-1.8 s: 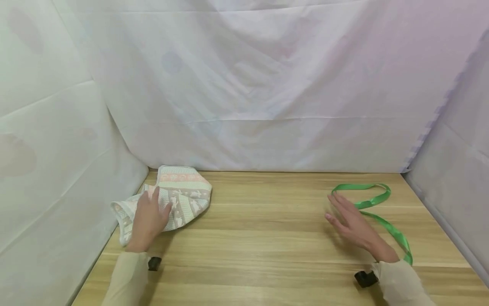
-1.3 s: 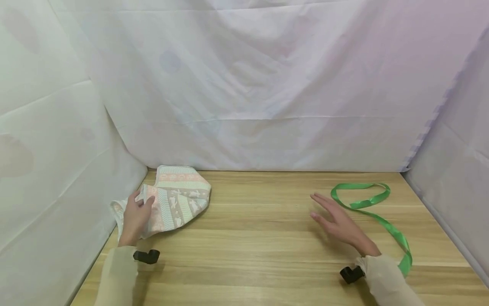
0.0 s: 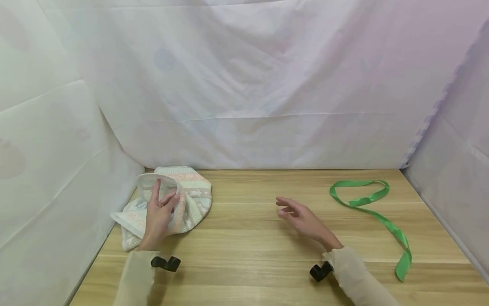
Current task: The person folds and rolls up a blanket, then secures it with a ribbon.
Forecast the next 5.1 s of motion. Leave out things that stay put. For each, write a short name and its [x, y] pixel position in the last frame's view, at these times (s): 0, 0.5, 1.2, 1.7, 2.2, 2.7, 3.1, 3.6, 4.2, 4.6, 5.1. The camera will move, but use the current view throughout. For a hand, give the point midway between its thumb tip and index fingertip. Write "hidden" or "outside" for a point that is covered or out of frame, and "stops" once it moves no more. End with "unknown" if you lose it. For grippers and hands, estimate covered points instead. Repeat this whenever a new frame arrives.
pastel striped bunny blanket: [168, 206] [168, 208] [175, 215] [182, 223] [191, 226] [194, 229] [199, 230] [207, 233] [215, 233] [227, 230] [231, 230]
left hand: [165, 187] [182, 188] [208, 193] [228, 200] [244, 209] [250, 214] [242, 212] [210, 208] [195, 227] [205, 228] [208, 228]
right hand: [278, 206] [261, 209] [247, 207] [244, 196] [245, 180] [249, 181] [262, 180] [281, 186] [299, 193] [315, 199] [325, 202]

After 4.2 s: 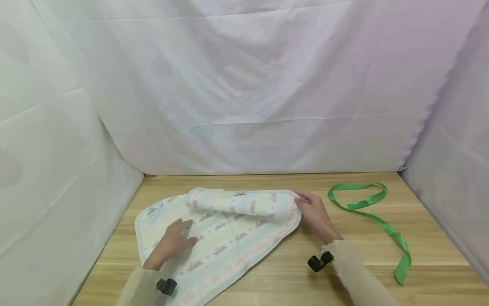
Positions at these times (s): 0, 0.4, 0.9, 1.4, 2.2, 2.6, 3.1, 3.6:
pastel striped bunny blanket: [214, 237] [225, 235] [230, 233] [236, 232] [237, 229] [241, 229] [248, 228] [252, 229]
left hand: [193, 232] [203, 232] [206, 232] [211, 231] [213, 228] [215, 225] [219, 222] [219, 223]
right hand: [296, 196] [313, 201] [323, 205] [331, 211] [302, 200] [296, 196] [298, 191] [308, 191]

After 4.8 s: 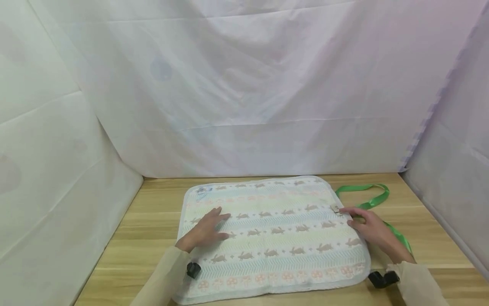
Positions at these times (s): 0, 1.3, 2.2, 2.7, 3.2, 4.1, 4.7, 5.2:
right hand: [346, 218] [310, 227] unknown

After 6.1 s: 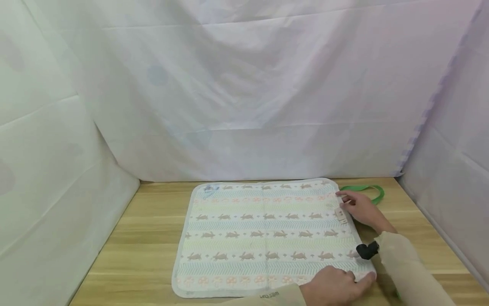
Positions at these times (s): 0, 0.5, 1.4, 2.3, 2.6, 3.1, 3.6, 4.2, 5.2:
pastel striped bunny blanket: [267, 235] [267, 233] [264, 233] [248, 233] [242, 235] [231, 236] [225, 234] stops
left hand: [373, 291] [363, 277] [333, 259] [270, 239] [244, 239] [208, 245] [184, 249] [181, 259] [179, 261]
right hand: [341, 200] [342, 198] [339, 189] [295, 168] [269, 167] [225, 174] [207, 186] [204, 200] [202, 203]

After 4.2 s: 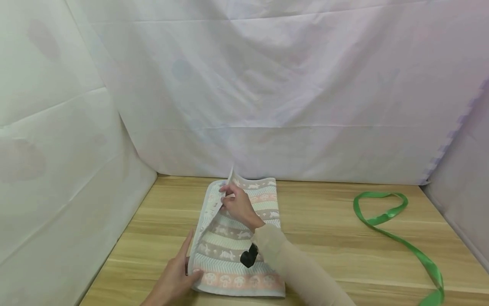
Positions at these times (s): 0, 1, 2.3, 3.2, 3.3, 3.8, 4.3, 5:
pastel striped bunny blanket: [239, 234] [240, 234] [240, 232] [251, 234] [255, 233] [274, 234] stops
left hand: [197, 255] [194, 256] [214, 253] [229, 257] [233, 257] [253, 256] [261, 261] [260, 280]
right hand: [221, 197] [219, 200] [257, 239] [270, 245] [273, 245] [295, 243] [300, 241] [301, 273]

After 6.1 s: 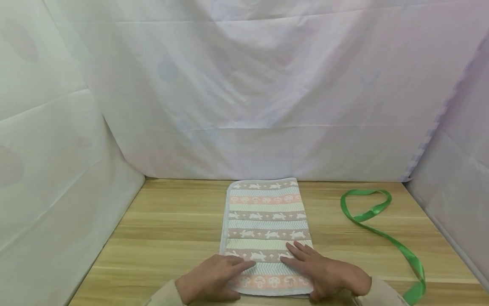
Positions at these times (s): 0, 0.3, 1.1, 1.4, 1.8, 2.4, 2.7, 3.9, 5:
left hand: [248, 281] [248, 283] [248, 280] [248, 270] [246, 259] [243, 249] [242, 248] [241, 255] [244, 264]
right hand: [295, 282] [296, 279] [298, 266] [299, 275] [305, 285] [304, 268] [300, 263] [295, 258] [296, 268]

